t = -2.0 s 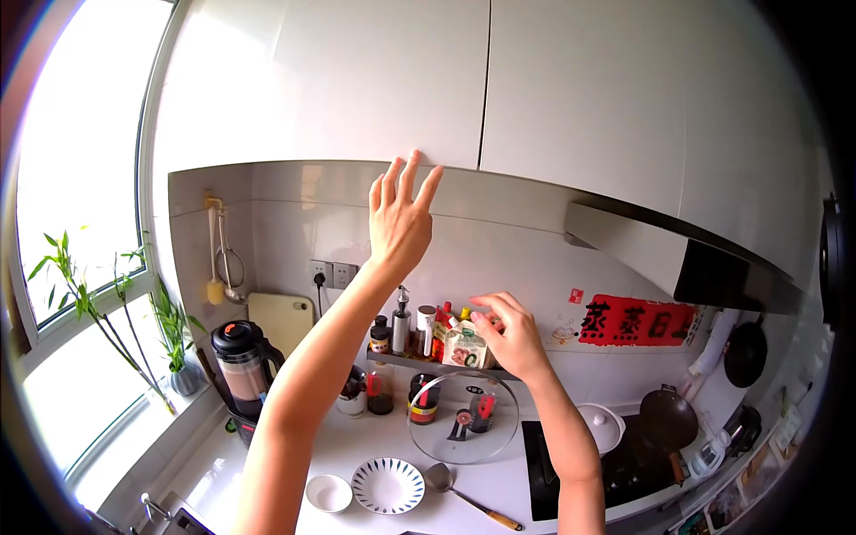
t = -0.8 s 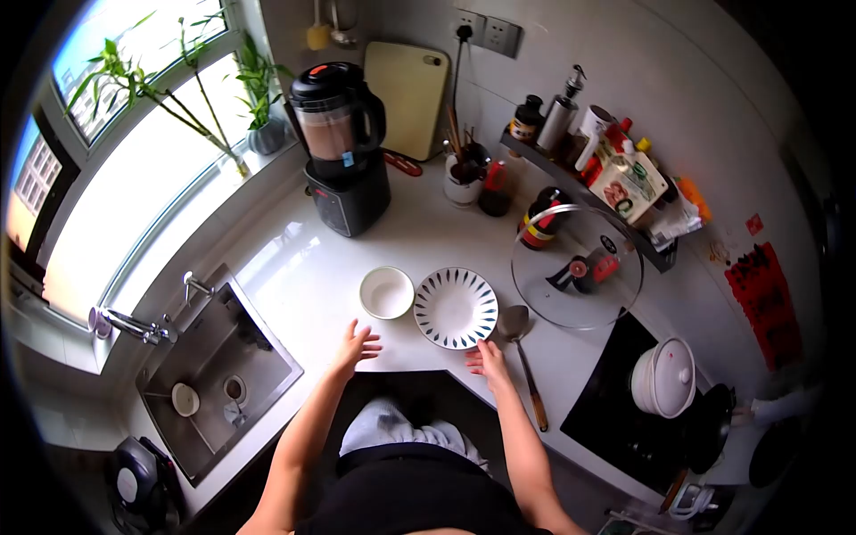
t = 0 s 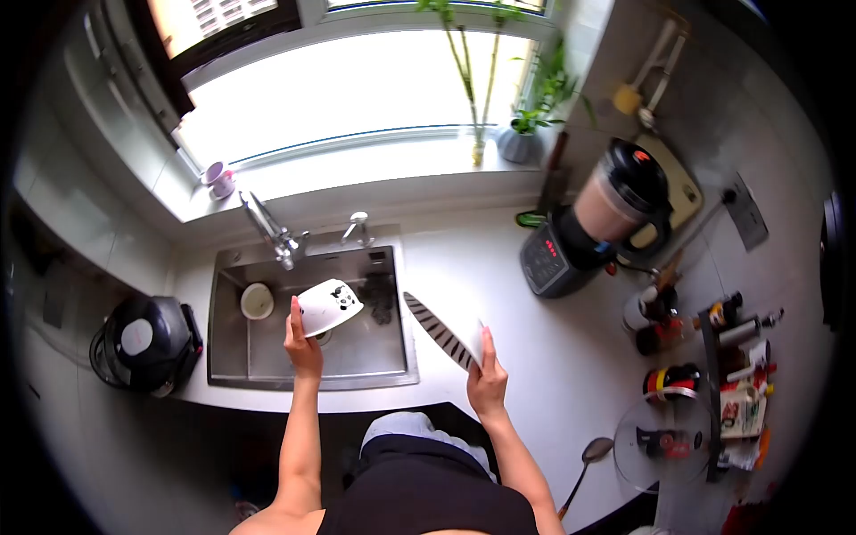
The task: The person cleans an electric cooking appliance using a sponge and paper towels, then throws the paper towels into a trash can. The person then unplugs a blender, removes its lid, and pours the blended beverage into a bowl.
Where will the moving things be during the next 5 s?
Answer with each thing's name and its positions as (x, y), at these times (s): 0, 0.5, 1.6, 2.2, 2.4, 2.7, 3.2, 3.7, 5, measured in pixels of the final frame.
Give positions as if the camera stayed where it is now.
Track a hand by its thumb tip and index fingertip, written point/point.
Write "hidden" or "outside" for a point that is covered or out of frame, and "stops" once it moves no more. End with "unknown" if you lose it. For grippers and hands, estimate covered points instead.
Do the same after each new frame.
small white bowl: (328, 306) (301, 320) (445, 301) stops
white bowl with blue stripes: (444, 330) (400, 300) (514, 353) stops
black power plug with cord: (729, 197) (729, 197) (729, 197) (728, 197) (725, 196) (730, 196) (719, 187) (619, 340) (580, 417)
left hand: (307, 320)/(295, 299) (286, 335)/(270, 316) (430, 294)/(414, 290) (729, 204)/(718, 188) (729, 202)/(723, 188) (730, 204)/(727, 191) (718, 192)/(719, 182) (636, 343)/(645, 325) (486, 313)/(478, 317)
right hand: (479, 356)/(490, 330) (442, 321)/(450, 295) (567, 350)/(570, 345) (745, 255)/(746, 247) (738, 262)/(738, 254) (725, 275)/(725, 267) (711, 284)/(711, 275) (658, 308)/(648, 302) (664, 214)/(663, 222)

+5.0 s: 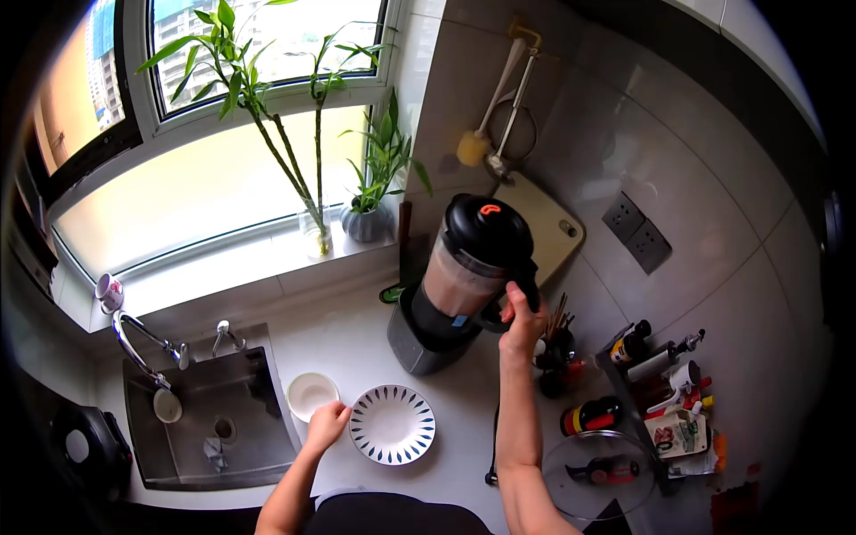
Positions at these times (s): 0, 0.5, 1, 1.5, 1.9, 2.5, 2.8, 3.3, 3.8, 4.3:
white bowl with blue stripes: (392, 424) (392, 416) (385, 404) stops
glass blender jug: (464, 284) (500, 420) (460, 468) (450, 473) stops
black blender lid: (488, 229) (530, 385) (486, 441) (486, 471) (481, 472) (483, 472) (483, 473) (480, 465) (359, 365) (279, 338)
left hand: (351, 408)/(348, 410) (353, 427)/(351, 418) (356, 423)/(345, 421) (460, 475)/(477, 459) (465, 482)/(492, 459) (472, 482)/(495, 458) (473, 479)/(492, 455) (472, 454)/(484, 431) (334, 364)/(352, 367) (271, 346)/(279, 343)
right hand: (512, 285)/(514, 293) (546, 444)/(548, 443) (482, 484)/(485, 487) (458, 500)/(476, 497) (487, 503)/(495, 496) (489, 495)/(505, 485) (502, 489)/(514, 477) (516, 473)/(533, 455) (422, 474)/(421, 460) (352, 458)/(351, 453)

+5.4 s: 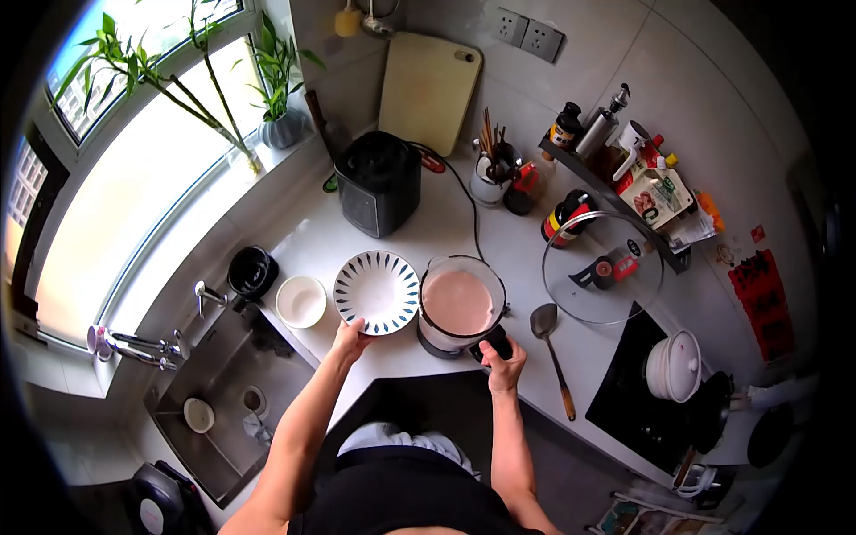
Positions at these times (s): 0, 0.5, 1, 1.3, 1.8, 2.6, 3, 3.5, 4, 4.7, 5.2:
white bowl with blue stripes: (376, 292) (404, 340) (404, 345) (399, 340) (396, 334) (397, 332) (396, 334) (395, 333) (390, 325) (384, 321) (384, 321)
glass blender jug: (460, 308) (473, 407) (454, 405) (442, 400) (441, 399) (445, 396) (445, 396) (439, 392) (435, 387) (425, 377) (433, 344)
left hand: (362, 319)/(360, 309) (383, 360)/(386, 353) (386, 379)/(385, 357) (380, 374)/(377, 350) (380, 370)/(372, 344) (382, 370)/(371, 346) (381, 369)/(369, 345) (387, 373)/(379, 347) (381, 366)/(376, 343) (363, 359)/(369, 349) (334, 351)/(346, 344)
right hand: (483, 343)/(488, 349) (498, 437)/(508, 440) (475, 433)/(485, 439) (461, 421)/(476, 429) (461, 414)/(475, 424) (467, 406)/(481, 418) (470, 406)/(482, 415) (465, 402)/(480, 414) (462, 396)/(478, 410) (455, 384)/(470, 397) (481, 370)/(490, 376)

